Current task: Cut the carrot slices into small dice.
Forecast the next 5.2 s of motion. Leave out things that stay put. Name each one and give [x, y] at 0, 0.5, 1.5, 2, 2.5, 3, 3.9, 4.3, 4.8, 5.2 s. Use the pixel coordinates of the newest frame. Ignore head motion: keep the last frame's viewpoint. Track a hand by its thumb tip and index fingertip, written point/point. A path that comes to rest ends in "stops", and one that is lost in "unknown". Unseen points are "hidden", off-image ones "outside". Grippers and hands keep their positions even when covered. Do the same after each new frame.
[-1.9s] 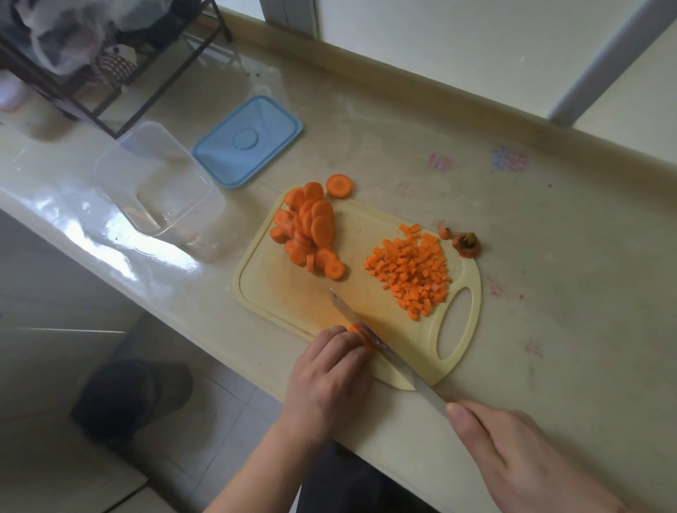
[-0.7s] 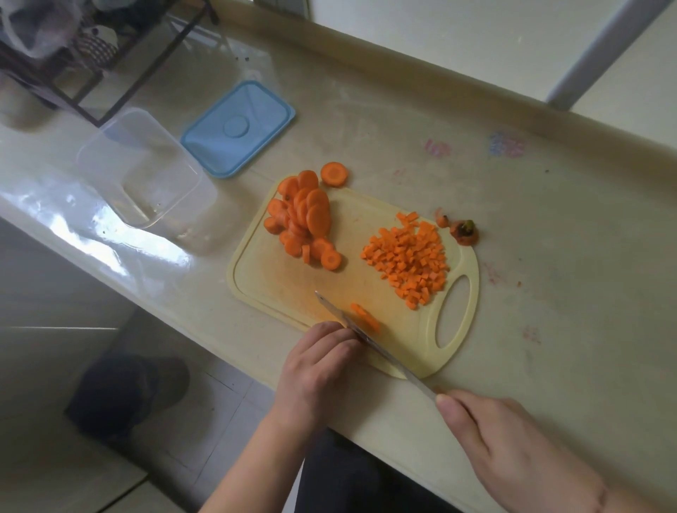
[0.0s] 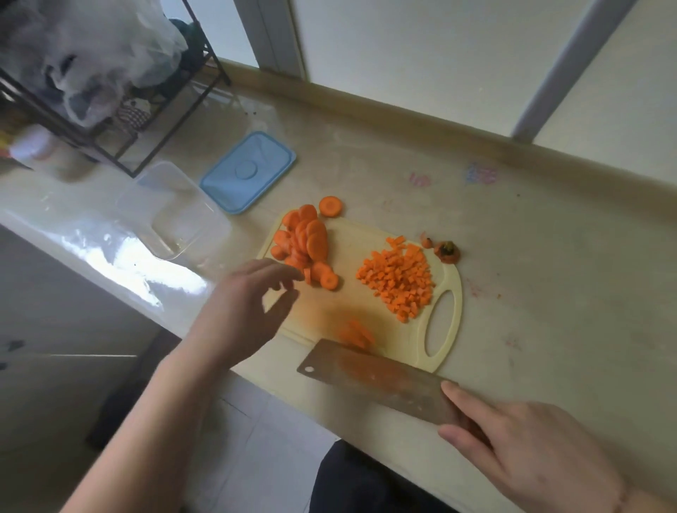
steel cleaver: [381, 382] [465, 353] [455, 342] [455, 343] [425, 350] [399, 336] [383, 332] [388, 338] [392, 322] [387, 342]
bunch of carrot pieces: [357, 337] [358, 336] [359, 332] [365, 336] [360, 334] [371, 332] [368, 328] [360, 324] [365, 329] [366, 329]
left hand: [292, 288]/[302, 278] [355, 331]/[359, 326] [349, 338]/[349, 330] [367, 339]/[389, 321] [363, 341]/[365, 318] [381, 339]/[363, 326] [369, 342]/[371, 333] [368, 345]/[371, 335] stops
right hand: [445, 420]/[431, 385] [554, 426]/[514, 389] [547, 410]/[505, 389] [524, 403]/[497, 385] [488, 398]/[461, 396] [450, 381]/[446, 407] [438, 374]/[432, 400] [465, 395]/[426, 380] [450, 359]/[445, 386] [453, 388]/[425, 393]

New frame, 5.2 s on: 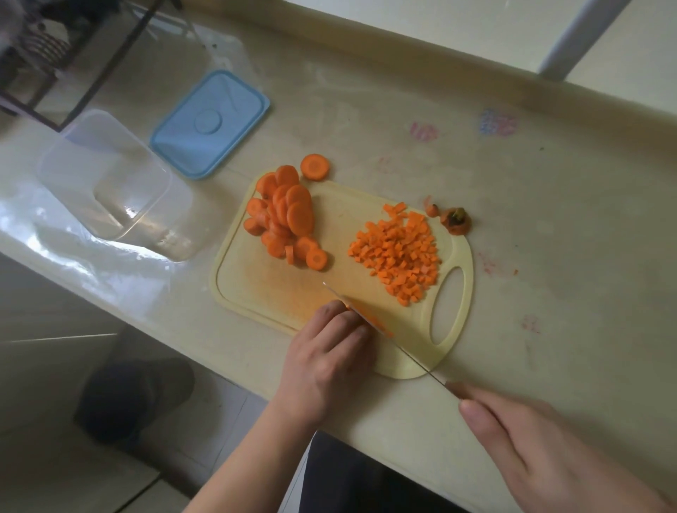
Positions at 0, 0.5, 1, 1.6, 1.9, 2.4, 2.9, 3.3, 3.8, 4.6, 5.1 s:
steel cleaver: [389, 338] [385, 329] [375, 332] [388, 353] [375, 342] [376, 346] [364, 334] [367, 349] [371, 353] [400, 286] [413, 298]
bunch of carrot pieces: [362, 317] [359, 318] [352, 318] [352, 320] [350, 320] [349, 327] [347, 323] [347, 325] [355, 322] [397, 275] [406, 255]
left hand: [361, 335]/[365, 321] [361, 334]/[360, 325] [362, 331]/[362, 324] [356, 337]/[357, 327] [356, 335]/[357, 326] [350, 340]/[347, 334] [352, 339]/[350, 333] [343, 345]/[341, 341] [340, 339]/[344, 337] [346, 307]/[356, 298] [315, 277]/[326, 265]
right hand: [477, 403]/[436, 397] [466, 387]/[458, 405] [448, 385]/[446, 408] [477, 415]/[437, 415] [449, 392]/[440, 414] [462, 405]/[429, 403] [436, 379]/[440, 406] [452, 405]/[424, 413] [456, 411]/[436, 414] [479, 318]/[471, 355] [486, 344]/[480, 315]

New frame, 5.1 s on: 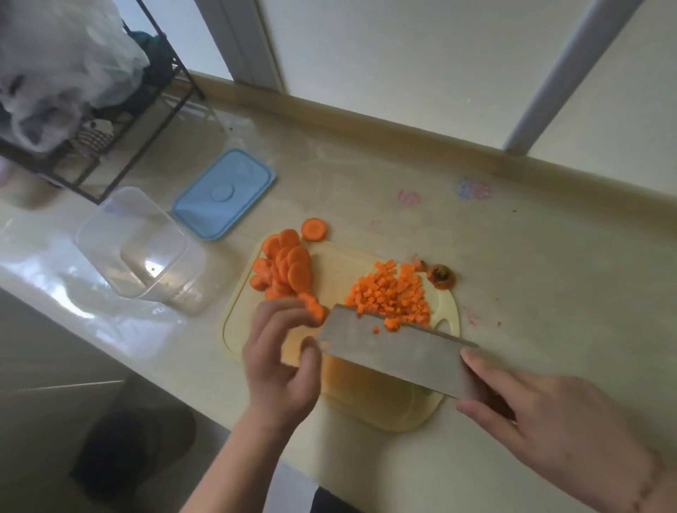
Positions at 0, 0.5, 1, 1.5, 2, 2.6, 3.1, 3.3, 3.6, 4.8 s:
steel cleaver: [400, 352] [409, 366] [423, 356] [418, 351] [382, 379] [371, 402] [360, 384] [370, 388] [373, 394] [362, 384]
bunch of carrot pieces: [299, 273] [299, 273] [297, 272] [291, 286] [340, 374] [336, 371] [338, 369] [344, 372] stops
left hand: [310, 334]/[320, 324] [385, 312]/[377, 312] [300, 291]/[285, 261] [300, 280]/[298, 280] [351, 383]/[344, 365] [349, 389]/[349, 373] [346, 389]/[348, 374] [347, 389]/[345, 378] [349, 387]/[351, 376] [344, 390]/[346, 381]
right hand: [464, 398]/[464, 368] [456, 404]/[465, 363] [494, 409]/[481, 386] [480, 407]/[465, 394] [428, 426]/[422, 445] [462, 475]/[427, 443] [437, 440]/[399, 424] [436, 422]/[409, 434] [469, 459]/[418, 426] [425, 426]/[421, 444]

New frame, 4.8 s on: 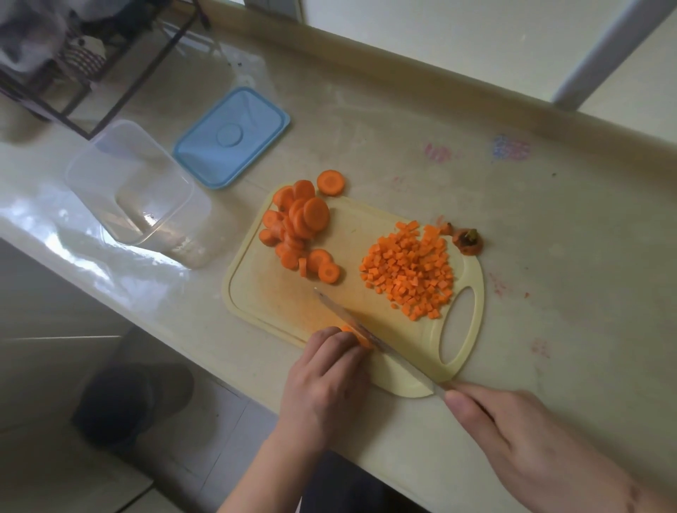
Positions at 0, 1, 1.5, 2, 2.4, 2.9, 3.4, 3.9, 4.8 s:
steel cleaver: [384, 347] [383, 363] [377, 362] [402, 374] [411, 395] [435, 398] [471, 367] [483, 347] [482, 351]
bunch of carrot pieces: [357, 337] [354, 336] [354, 337] [371, 341] [372, 360] [359, 328] [364, 335] stops
left hand: [357, 354]/[360, 344] [350, 356]/[354, 352] [342, 353]/[350, 354] [282, 302]/[295, 290] [383, 363]/[372, 351] [355, 309]/[358, 311] [357, 304]/[362, 313] [355, 297]/[374, 297] [348, 320]/[359, 321]
right hand: [459, 394]/[443, 411] [467, 415]/[458, 429] [459, 411]/[444, 423] [500, 413]/[478, 372] [483, 432]/[480, 388] [532, 449]/[520, 408] [588, 435]/[547, 388] [589, 407]/[559, 360] [584, 402]/[547, 365]

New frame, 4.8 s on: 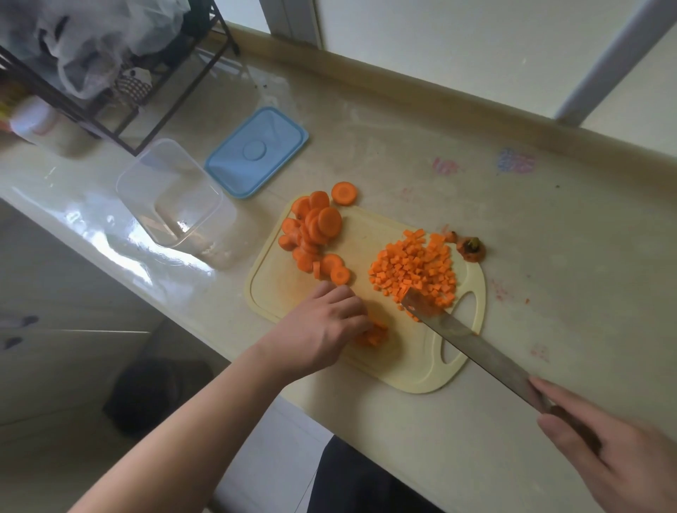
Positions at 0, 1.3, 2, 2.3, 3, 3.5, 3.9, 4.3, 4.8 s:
steel cleaver: [476, 349] [505, 332] [499, 338] [497, 340] [414, 340] [408, 339] [421, 338] [423, 331] [420, 340]
bunch of carrot pieces: [370, 334] [367, 333] [370, 333] [366, 335] [376, 331] [377, 334] [386, 334] [386, 326] [381, 322]
left hand: [356, 320]/[367, 321] [373, 284]/[363, 278] [352, 318]/[374, 314] [342, 347]/[367, 311] [386, 340]/[366, 323] [387, 342]/[360, 328] [385, 348]/[385, 328] [390, 333]/[384, 331] [383, 338]/[385, 326]
right hand: [565, 397]/[537, 364] [597, 403]/[560, 369] [591, 410]/[549, 377] [592, 412]/[550, 379] [467, 401]/[456, 412] [479, 376]/[443, 377] [496, 381]/[455, 383] [497, 372]/[456, 366] [522, 397]/[469, 359]

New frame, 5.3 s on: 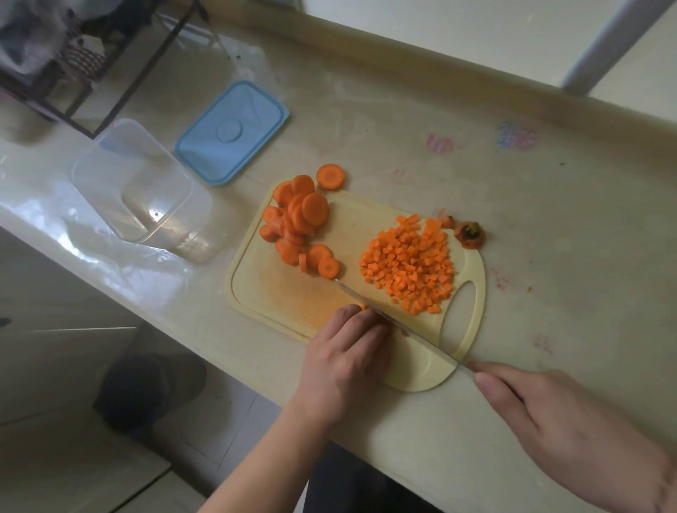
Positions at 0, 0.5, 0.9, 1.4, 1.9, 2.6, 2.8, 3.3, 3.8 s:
steel cleaver: [407, 329] [412, 345] [412, 330] [415, 350] [414, 333] [405, 339] [402, 347] [388, 350] [387, 373]
bunch of carrot pieces: [370, 314] [369, 318] [371, 319] [365, 322] [366, 324] [367, 329] [365, 330] [363, 332] [360, 336]
left hand: [379, 330]/[380, 320] [375, 336]/[376, 326] [376, 336]/[375, 327] [372, 339]/[373, 328] [373, 341]/[370, 332] [371, 342]/[369, 335] [366, 347]/[365, 337] [365, 347]/[368, 337] [344, 354]/[344, 353]
right hand: [493, 377]/[462, 381] [520, 401]/[462, 387] [495, 373]/[503, 400] [511, 405]/[487, 410] [493, 385]/[502, 407] [482, 384]/[499, 409] [484, 399]/[495, 419] [465, 400]/[466, 419] [468, 426]/[476, 442]

